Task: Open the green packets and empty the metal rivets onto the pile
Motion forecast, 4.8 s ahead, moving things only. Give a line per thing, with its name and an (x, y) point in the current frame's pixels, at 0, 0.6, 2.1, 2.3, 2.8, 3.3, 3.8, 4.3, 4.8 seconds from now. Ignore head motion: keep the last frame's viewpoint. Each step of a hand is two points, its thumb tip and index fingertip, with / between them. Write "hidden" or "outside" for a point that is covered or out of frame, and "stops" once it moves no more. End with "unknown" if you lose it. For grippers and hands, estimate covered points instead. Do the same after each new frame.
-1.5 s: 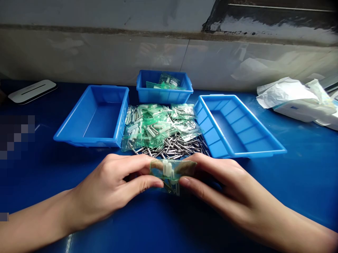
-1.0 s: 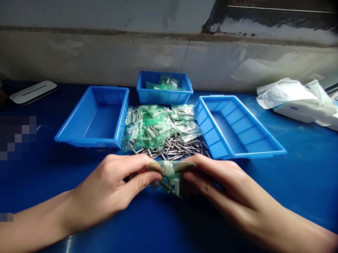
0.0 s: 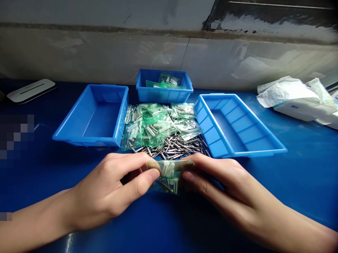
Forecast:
green plastic packet of hardware: (169, 176) (170, 176) (170, 176) (170, 177) (170, 179) (170, 179) (170, 178) (172, 174) (189, 171)
left hand: (155, 169)/(154, 185) (156, 176)/(158, 182) (156, 176)/(161, 183) (156, 176)/(161, 183) (156, 178)/(162, 184) (156, 178)/(162, 184) (157, 179)/(163, 183) (155, 179)/(160, 183) (171, 214)/(189, 186)
right hand: (184, 173)/(178, 185) (182, 174)/(181, 187) (180, 180)/(173, 184) (180, 180)/(173, 186) (180, 183)/(175, 189) (182, 184)/(175, 190) (180, 182)/(175, 190) (180, 179)/(179, 183) (174, 203)/(175, 190)

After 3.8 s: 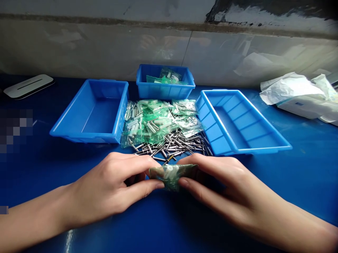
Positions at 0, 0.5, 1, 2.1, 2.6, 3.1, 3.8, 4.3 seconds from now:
green plastic packet of hardware: (172, 176) (173, 171) (192, 168) (186, 170) (173, 158) hidden hidden hidden
left hand: (158, 176)/(164, 180) (156, 176)/(161, 180) (173, 212)/(192, 183) (166, 179)/(179, 180) (146, 172)/(177, 177) (153, 185)/(173, 190) (153, 183)/(167, 191) (164, 190)/(173, 182)
right hand: (182, 180)/(177, 187) (181, 176)/(181, 181) (176, 200)/(177, 187) (183, 175)/(177, 188) (203, 178)/(180, 162) unknown

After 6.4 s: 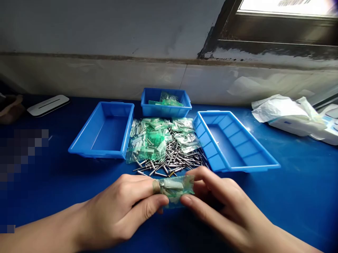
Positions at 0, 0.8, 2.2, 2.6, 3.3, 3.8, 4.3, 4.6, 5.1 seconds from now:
green plastic packet of hardware: (175, 189) (180, 208) (177, 197) (176, 196) (179, 191) (181, 186) (177, 188) (175, 187) (181, 196)
left hand: (163, 195)/(163, 216) (178, 239)/(172, 205) (159, 198)/(153, 210) (159, 196)/(155, 209) (167, 217)/(180, 215) (163, 191)/(165, 180) (159, 192)/(156, 207) (161, 193)/(159, 206) (166, 221)/(177, 217)
right hand: (183, 195)/(188, 204) (165, 226)/(154, 187) (179, 207)/(176, 202) (179, 207)/(176, 201) (176, 219)/(169, 202) (188, 193)/(173, 200) (188, 193)/(188, 212) (185, 193)/(192, 209) (174, 222)/(172, 208)

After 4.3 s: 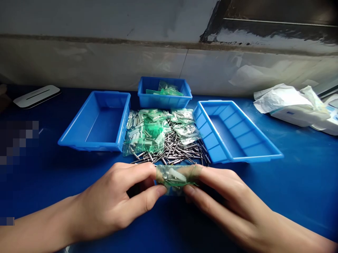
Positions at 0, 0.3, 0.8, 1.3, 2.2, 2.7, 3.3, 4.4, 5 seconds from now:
green plastic packet of hardware: (177, 179) (175, 178) (181, 188) (178, 183) (178, 188) (178, 176) (175, 176) (179, 188) (178, 189)
left hand: (157, 184)/(155, 199) (160, 185)/(157, 198) (165, 213)/(176, 209) (160, 184)/(167, 175) (166, 210)/(173, 213) (158, 179)/(163, 159) (157, 185)/(161, 194) stops
right hand: (189, 185)/(188, 204) (185, 184)/(192, 200) (173, 214)/(172, 200) (185, 191)/(163, 194) (172, 225)/(177, 203) (188, 184)/(178, 193) (183, 188)/(192, 193) (185, 194)/(168, 186) (187, 194)/(170, 190)

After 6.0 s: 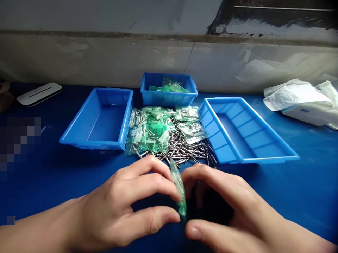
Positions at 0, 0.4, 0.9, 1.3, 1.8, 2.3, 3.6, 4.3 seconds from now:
green plastic packet of hardware: (178, 188) (182, 182) (181, 184) (177, 192) (191, 201) (183, 189) (189, 176) (180, 171)
left hand: (169, 208)/(178, 206) (160, 187)/(163, 185) (162, 190)/(166, 198) (169, 212)/(175, 215) (166, 194)/(175, 192) (177, 214)/(179, 216) (175, 220)/(222, 191) (155, 191)/(186, 183)
right hand: (177, 214)/(179, 199) (192, 193)/(175, 188) (190, 189)/(187, 194) (181, 213)/(177, 197) (189, 204)/(172, 201) (187, 204)/(193, 210) (188, 190)/(174, 174) (206, 186)/(184, 185)

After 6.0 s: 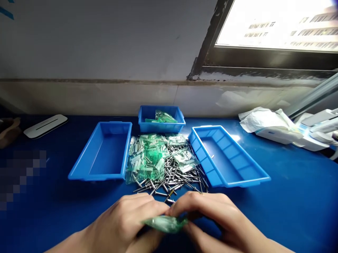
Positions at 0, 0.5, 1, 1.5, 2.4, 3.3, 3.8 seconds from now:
green plastic packet of hardware: (165, 224) (169, 226) (173, 236) (173, 238) (179, 227) (178, 229) (175, 227)
left hand: (169, 221)/(168, 235) (170, 228)/(169, 243) (168, 226)/(169, 245) (169, 232)/outside (174, 236)/(164, 249) (178, 246)/outside (172, 241)/outside
right hand: (186, 228)/(169, 230) (184, 230)/(176, 219) unknown

